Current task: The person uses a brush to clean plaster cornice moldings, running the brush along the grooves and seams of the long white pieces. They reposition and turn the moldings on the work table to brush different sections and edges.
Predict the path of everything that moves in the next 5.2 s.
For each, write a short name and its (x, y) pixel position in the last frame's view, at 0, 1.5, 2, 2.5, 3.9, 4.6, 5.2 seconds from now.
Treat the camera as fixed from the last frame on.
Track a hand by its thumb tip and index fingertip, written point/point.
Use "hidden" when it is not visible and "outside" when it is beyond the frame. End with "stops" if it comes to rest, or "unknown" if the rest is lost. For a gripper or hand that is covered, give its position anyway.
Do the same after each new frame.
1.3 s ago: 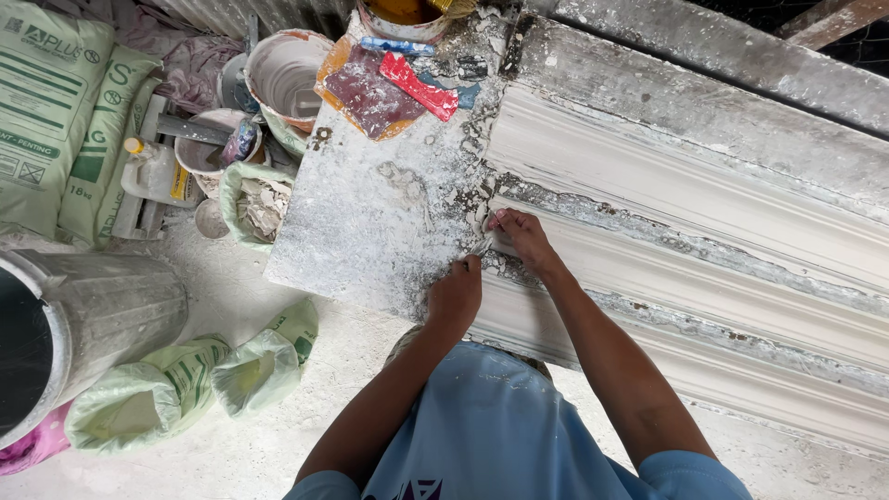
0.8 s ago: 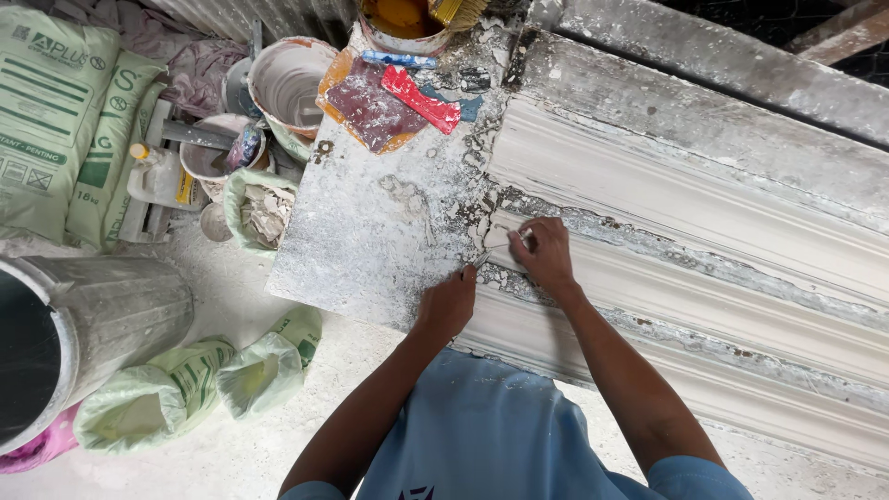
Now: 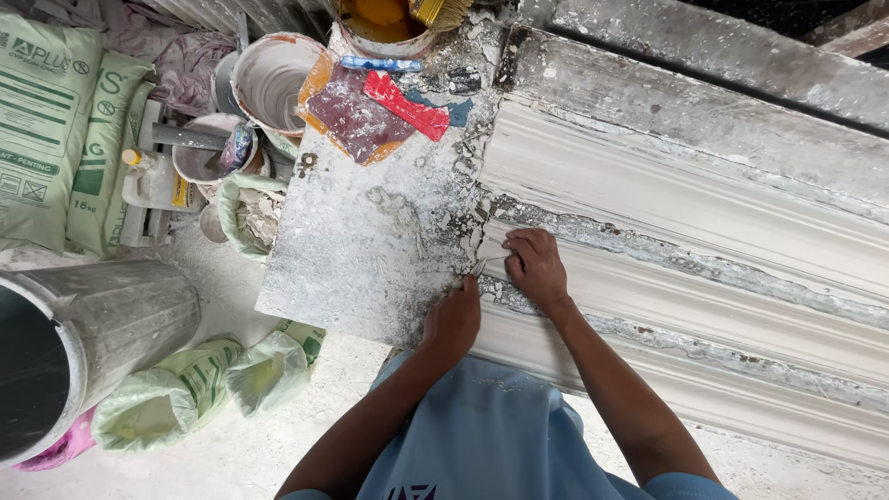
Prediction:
small metal scraper with dark purple handle: (472, 276) (469, 260) (475, 254) (471, 246) (473, 238) (470, 233) (492, 227)
left hand: (469, 300)/(465, 292) (465, 276)/(462, 266) (469, 277)/(467, 270) (467, 262)/(464, 256) (492, 244)/(477, 226) (464, 245)/(473, 219) (486, 242)/(497, 221)
right hand: (513, 254)/(509, 247) (492, 253)/(500, 230) (496, 247)/(500, 236) (505, 242)/(507, 237) (502, 247)/(505, 247) (549, 304)/(551, 287) (606, 325)/(624, 309)

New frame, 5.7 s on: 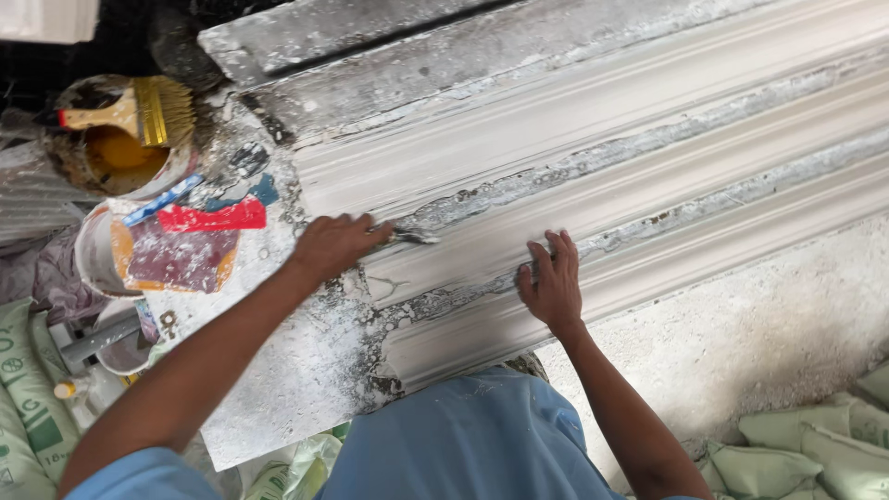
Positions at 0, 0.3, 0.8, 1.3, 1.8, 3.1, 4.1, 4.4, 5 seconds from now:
small metal scraper with dark purple handle: (392, 233) (473, 201) (465, 201) (466, 197) (526, 179) (704, 110) (790, 70) (773, 78) (741, 106)
left hand: (366, 239)/(399, 225) (454, 197)/(473, 188) (486, 203)/(484, 195) (479, 211)/(473, 198) (545, 190)/(533, 181) (720, 117)/(711, 116) (816, 82)/(790, 76) (798, 83)/(769, 81) (761, 114)/(740, 104)
right hand: (525, 268)/(531, 243) (518, 268)/(528, 244) (533, 260)/(542, 233) (679, 208)/(690, 185) (679, 208)/(691, 184) (723, 202)/(736, 175) (848, 143)/(858, 121) outside outside

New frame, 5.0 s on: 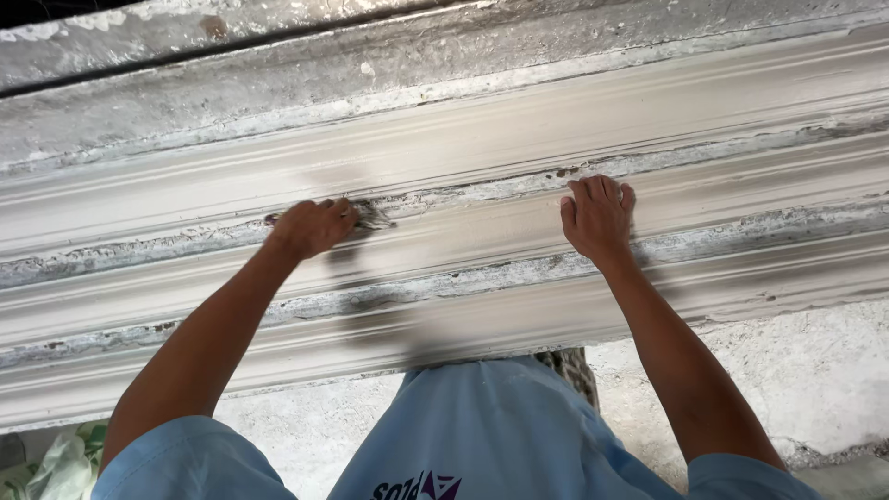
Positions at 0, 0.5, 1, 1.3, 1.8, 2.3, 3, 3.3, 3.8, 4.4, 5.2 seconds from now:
small metal scraper with dark purple handle: (339, 218) (397, 208) (423, 202) (518, 191) (590, 177) (649, 163) (767, 139) (799, 134) outside outside outside
left hand: (358, 230)/(354, 214) (408, 224)/(398, 212) (442, 220)/(434, 207) (514, 203)/(520, 194) (598, 186)/(599, 180) (648, 174)/(650, 164) (768, 149)/(762, 145) (805, 141)/(795, 140) outside outside outside/(875, 198)
right hand: (565, 202)/(572, 188) (570, 213)/(575, 188) (601, 221)/(609, 195) (656, 244)/(672, 218) (652, 244)/(668, 219) (781, 241)/(792, 220) outside outside outside outside (888, 241)/(877, 215)

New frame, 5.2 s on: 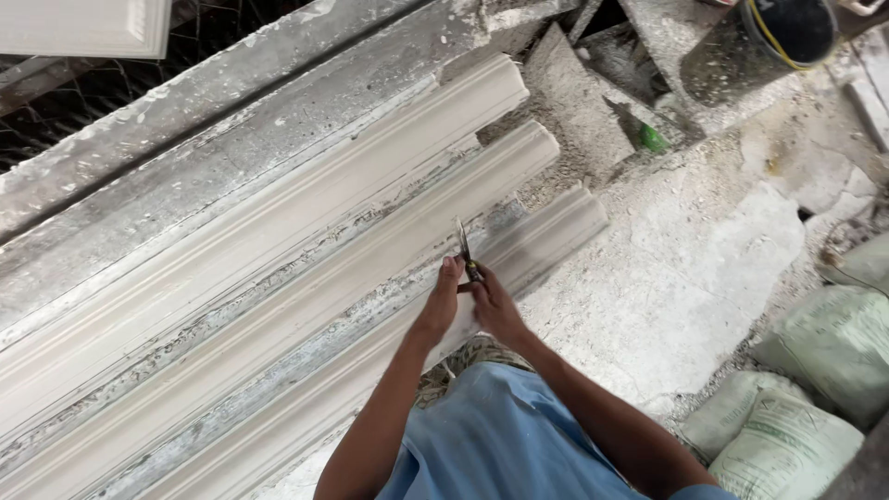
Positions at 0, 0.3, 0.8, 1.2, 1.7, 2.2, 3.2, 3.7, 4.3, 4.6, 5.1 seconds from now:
small metal scraper with dark purple handle: (467, 257) (551, 245) (608, 193) (594, 193) (577, 183) (567, 169) (557, 150) (593, 107) (655, 231) (618, 242) (633, 240)
left hand: (448, 244)/(461, 238) (458, 231)/(465, 237) (505, 153)/(486, 128) (496, 160)/(480, 137) (493, 165)/(478, 143) (492, 166)/(475, 145) (498, 159)/(479, 138) (501, 152)/(481, 131) (529, 176)/(507, 151) (530, 202)/(510, 185) (523, 211)/(508, 193)
right hand: (469, 276)/(467, 251) (557, 259)/(550, 239) (608, 200)/(603, 190) (591, 194)/(582, 185) (589, 189)/(578, 181) (577, 169)/(567, 162) (562, 154)/(561, 154) (583, 118)/(586, 124) (662, 238)/(654, 229) (634, 250)/(624, 240) (637, 248)/(626, 239)

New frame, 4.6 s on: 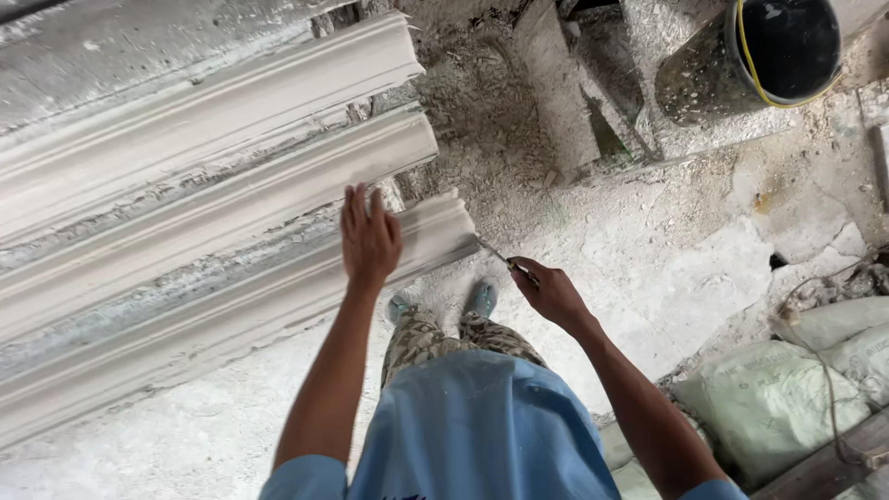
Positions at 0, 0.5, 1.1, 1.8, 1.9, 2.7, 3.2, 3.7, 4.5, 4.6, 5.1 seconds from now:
small metal scraper with dark purple handle: (507, 261) (523, 263) (500, 247) (496, 235) (504, 234) (522, 210) (478, 225) (526, 184) (436, 213) (437, 209) (490, 190)
left hand: (396, 200)/(380, 175) (390, 208)/(378, 184) (389, 209)/(378, 186) (388, 209)/(378, 185) (388, 209)/(377, 185) (390, 208)/(378, 185) (389, 208)/(380, 186) (388, 208)/(377, 185) (378, 211)/(356, 185) stops
right hand: (519, 275)/(517, 260) (523, 273)/(517, 260) (510, 260)/(507, 246) (509, 246)/(505, 235) (514, 245)/(510, 234) (516, 218)/(514, 207) (484, 238)/(491, 231) (528, 195)/(528, 185) (436, 220)/(433, 205) (437, 221)/(432, 206) (484, 196)/(486, 189)

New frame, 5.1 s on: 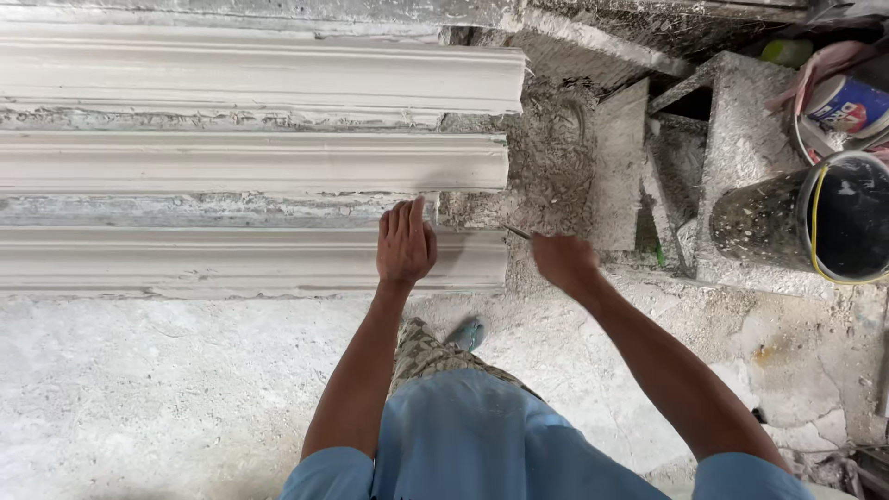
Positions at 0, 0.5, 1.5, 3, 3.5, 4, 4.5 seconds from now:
small metal scraper with dark purple handle: (533, 240) (553, 226) (74, 472) outside outside outside outside
left hand: (429, 217)/(422, 185) (435, 215)/(428, 181) (87, 468)/(99, 455) outside outside outside outside
right hand: (527, 243)/(530, 237) (553, 240)/(557, 224) (138, 474)/(121, 445) outside outside outside outside

